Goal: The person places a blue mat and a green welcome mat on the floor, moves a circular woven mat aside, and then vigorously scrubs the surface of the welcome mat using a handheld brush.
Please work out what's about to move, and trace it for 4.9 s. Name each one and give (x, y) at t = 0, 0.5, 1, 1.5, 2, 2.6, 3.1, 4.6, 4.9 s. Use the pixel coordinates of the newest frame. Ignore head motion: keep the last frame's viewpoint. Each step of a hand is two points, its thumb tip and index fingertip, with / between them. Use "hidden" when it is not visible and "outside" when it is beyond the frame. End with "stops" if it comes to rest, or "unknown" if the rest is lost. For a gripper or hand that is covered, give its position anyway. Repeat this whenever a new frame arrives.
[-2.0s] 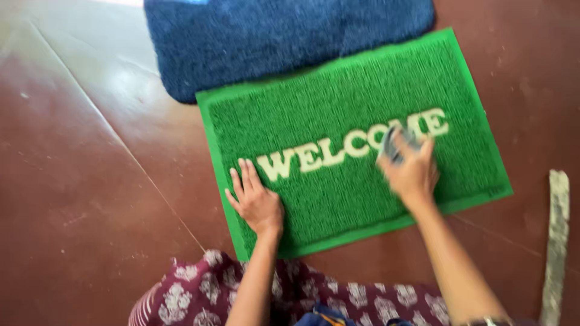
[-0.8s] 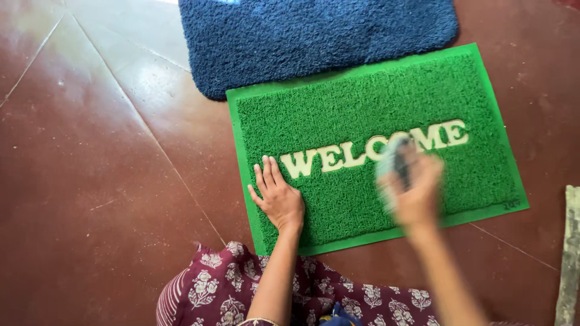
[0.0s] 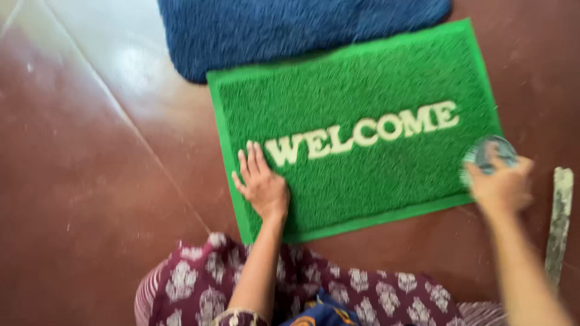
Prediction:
green welcome mat: (359, 133) (359, 133) (359, 133) (359, 133) (359, 133) (359, 133) (359, 133) (359, 133) (333, 155)
grey oval scrub brush: (489, 165) (391, 185) (367, 207) (335, 212) (364, 201) (363, 181) (477, 101) (361, 209) (443, 263)
left hand: (267, 175)/(254, 147) (267, 180)/(252, 151) (267, 177)/(253, 149) (266, 176)/(252, 149) (265, 175)/(253, 150) (267, 175)/(252, 148) (267, 180)/(253, 154) (267, 180)/(254, 153) (236, 187)/(229, 163)
right hand: (447, 171)/(466, 159) (386, 203)/(398, 167) (337, 221)/(344, 204) (341, 198)/(350, 184) (344, 196)/(357, 192) (330, 187)/(347, 161) (437, 111)/(467, 79) (352, 208)/(368, 168) (460, 248)/(432, 237)

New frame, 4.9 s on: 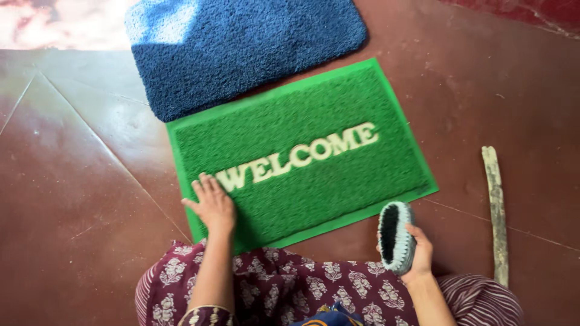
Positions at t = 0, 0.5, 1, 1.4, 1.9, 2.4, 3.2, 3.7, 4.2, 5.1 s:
green welcome mat: (297, 158) (265, 178) (265, 178) (265, 178) (265, 178) (265, 178) (254, 184) (248, 178) stops
grey oval scrub brush: (396, 237) (393, 215) (358, 180) (358, 152) (365, 119) (348, 129) (368, 192) (363, 176) (356, 149) (372, 131)
left hand: (216, 195)/(209, 175) (281, 183)/(261, 167) (307, 183)/(283, 161) (307, 184)/(281, 162) (312, 185)/(285, 164) (309, 180)/(286, 161) (301, 205)/(284, 181) (332, 243)/(332, 187) (335, 238)/(331, 184) (334, 236)/(331, 182)
right hand: (406, 222)/(386, 217) (407, 204)/(391, 199) (346, 184)/(350, 161) (341, 164)/(348, 142) (354, 131)/(358, 108) (333, 140)/(338, 119) (355, 190)/(373, 167) (352, 187)/(354, 165) (352, 161)/(354, 145) (356, 148)/(354, 129)

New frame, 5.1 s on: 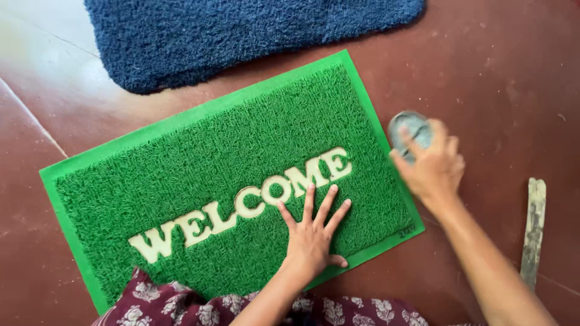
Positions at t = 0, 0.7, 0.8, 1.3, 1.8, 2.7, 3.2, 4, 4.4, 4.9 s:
grey oval scrub brush: (413, 140) (372, 157) (405, 141) (375, 154) (388, 124) (359, 102) (324, 94) (323, 129) (365, 111) (355, 107)
left hand: (343, 267)/(347, 199) (350, 252)/(330, 181) (345, 249)/(329, 179) (313, 248)/(309, 170) (314, 246)/(309, 170) (318, 244)/(311, 168) (320, 246)/(313, 172) stops
right hand: (385, 159)/(388, 135) (370, 165)/(373, 138) (379, 159)/(385, 134) (375, 159)/(376, 136) (359, 141)/(371, 120) (345, 122)/(349, 98) (313, 114)/(317, 85) (310, 141)/(320, 112) (348, 118)/(362, 90) (330, 127)/(346, 100)

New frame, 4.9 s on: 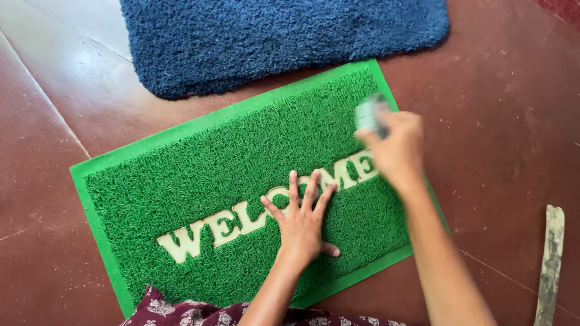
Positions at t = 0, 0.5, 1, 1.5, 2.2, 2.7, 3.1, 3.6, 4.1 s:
grey oval scrub brush: (375, 122) (396, 122) (389, 125) (376, 125) (275, 154) (377, 192) (370, 200) (484, 205) (510, 218)
left hand: (336, 258)/(333, 183) (336, 256)/(332, 183) (335, 257)/(332, 181) (337, 256)/(330, 181) (337, 218)/(320, 172) (355, 241)/(321, 165) (347, 208)/(325, 167) (357, 236)/(326, 192) (319, 276)/(322, 235)
right hand: (350, 140)/(367, 115) (358, 135)/(381, 113) (358, 137)/(383, 108) (341, 141)/(364, 114) (269, 173)/(274, 140) (380, 185)/(396, 165) (371, 196)/(375, 170) (454, 209)/(486, 188) (398, 251)/(419, 237)

